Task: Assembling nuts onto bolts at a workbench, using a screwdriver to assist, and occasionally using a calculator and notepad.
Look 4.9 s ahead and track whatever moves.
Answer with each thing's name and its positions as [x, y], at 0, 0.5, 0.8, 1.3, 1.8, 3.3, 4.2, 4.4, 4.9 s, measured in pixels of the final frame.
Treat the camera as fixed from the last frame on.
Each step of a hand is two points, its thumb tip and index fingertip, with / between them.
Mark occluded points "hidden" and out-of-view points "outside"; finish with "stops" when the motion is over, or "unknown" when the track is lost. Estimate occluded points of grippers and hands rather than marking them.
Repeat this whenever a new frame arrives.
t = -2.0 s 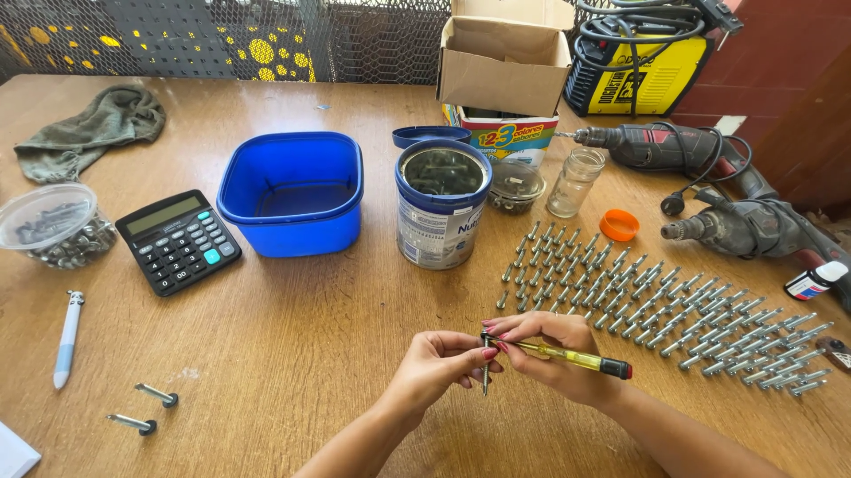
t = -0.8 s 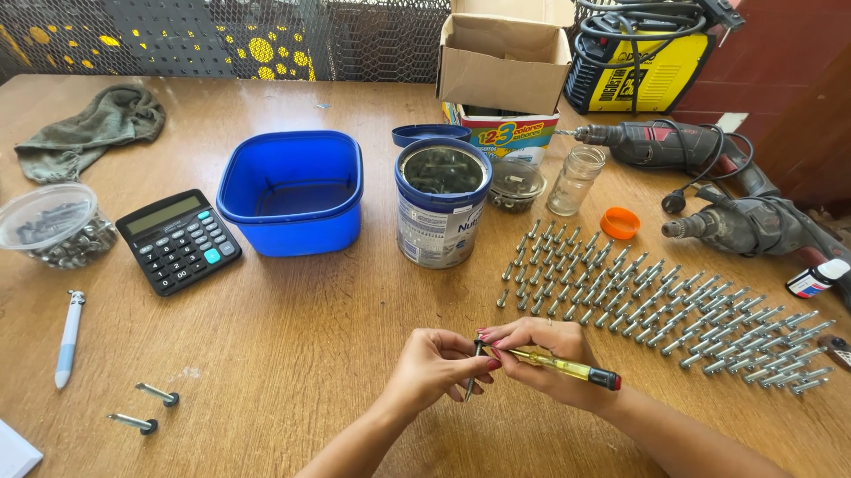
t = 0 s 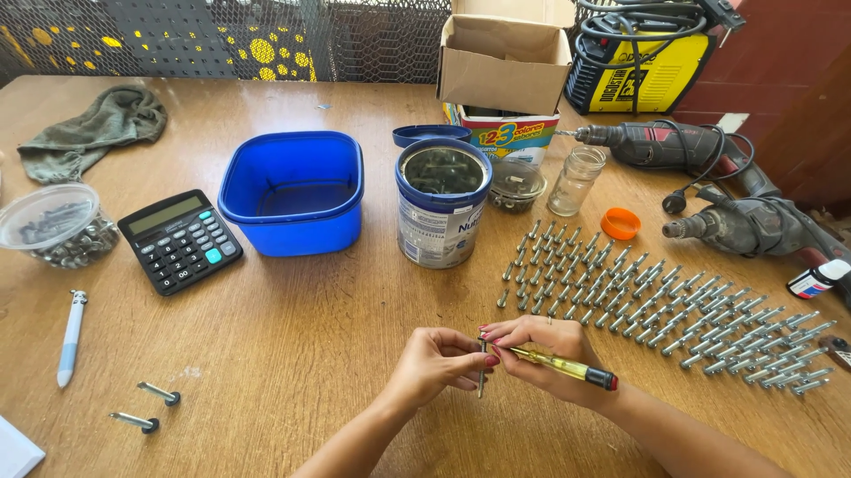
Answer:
yellow tester screwdriver: [560, 364] [562, 362] [556, 371] [563, 363] [563, 361] [559, 371] [559, 372] [562, 368] [550, 379]

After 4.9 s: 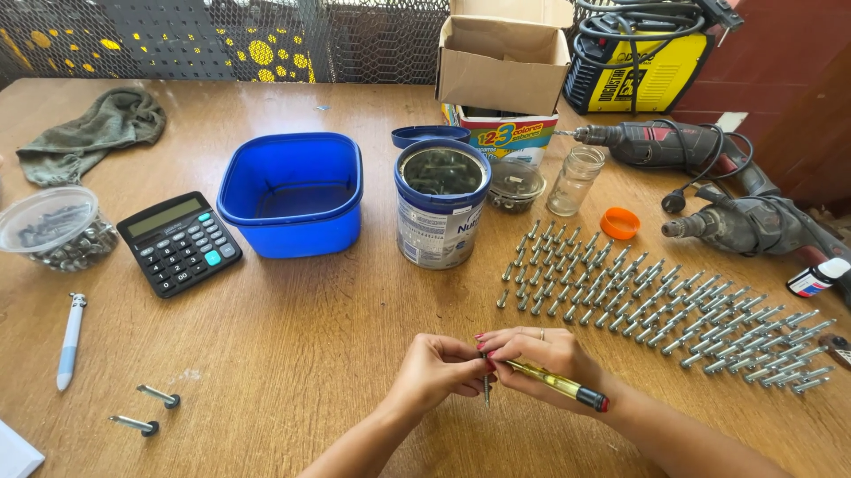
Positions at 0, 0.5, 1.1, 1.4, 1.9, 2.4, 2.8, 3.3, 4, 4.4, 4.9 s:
yellow tester screwdriver: [551, 380] [572, 354] [583, 351] [574, 354] [538, 332] [539, 332] [543, 364] [533, 365] [528, 372] [537, 371] [537, 372]
long bolt with washer: [485, 377] [493, 370] [493, 366] [488, 360] [472, 338] [470, 333] [480, 335] [479, 340] [481, 344] stops
left hand: [494, 362]/[493, 363] [498, 354]/[505, 356] [498, 352]/[506, 357] [493, 347]/[507, 355] [476, 326]/[487, 328] [473, 325]/[482, 321] [482, 339]/[487, 332] [484, 340]/[486, 329] [492, 347]/[493, 328] [497, 354]/[495, 331] [492, 345]/[494, 328]
right hand: [494, 368]/[496, 363] [506, 354]/[504, 348] [514, 349]/[516, 348] [504, 349]/[508, 344] [495, 337]/[500, 345] [492, 335]/[493, 345] [484, 356]/[471, 353] [483, 360]/[474, 353] [478, 366]/[475, 365] [477, 370]/[488, 367] [474, 377]/[494, 366]

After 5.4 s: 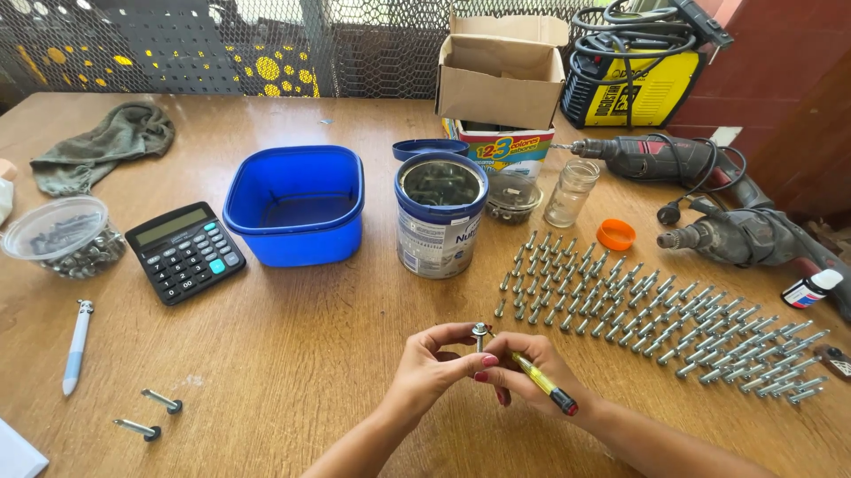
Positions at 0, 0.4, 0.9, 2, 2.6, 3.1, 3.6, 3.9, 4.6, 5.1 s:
yellow tester screwdriver: [540, 378] [546, 351] [481, 221] [175, 412] [395, 309] [407, 318] [489, 308] [498, 353] [557, 345] [561, 329]
long bolt with washer: [479, 344] [473, 307] hidden hidden hidden hidden hidden hidden hidden hidden
long bolt with black washer: [138, 429] [138, 429] [138, 429] [143, 424] [370, 305] [381, 344] stops
long bolt with black washer: [162, 400] [162, 400] [162, 400] [157, 415] [381, 307] [397, 317] [451, 292] [458, 318] [457, 347] [469, 363]
left hand: [492, 361]/[482, 330] [455, 314]/[458, 310] [480, 361]/[480, 357] [427, 385]/[463, 344] [512, 406]/[499, 400] [501, 396]/[487, 400] [457, 321]/[464, 305] [455, 319]/[469, 313] [457, 329]/[474, 333] [469, 343]/[486, 349]
right hand: [475, 372]/[485, 374] [484, 342]/[482, 336] [448, 211]/[455, 208] [180, 380]/[153, 407] [394, 282]/[376, 298] [415, 283]/[379, 293] [475, 291]/[465, 267] [476, 343]/[477, 319] [498, 333]/[490, 316] [498, 342]/[498, 328]

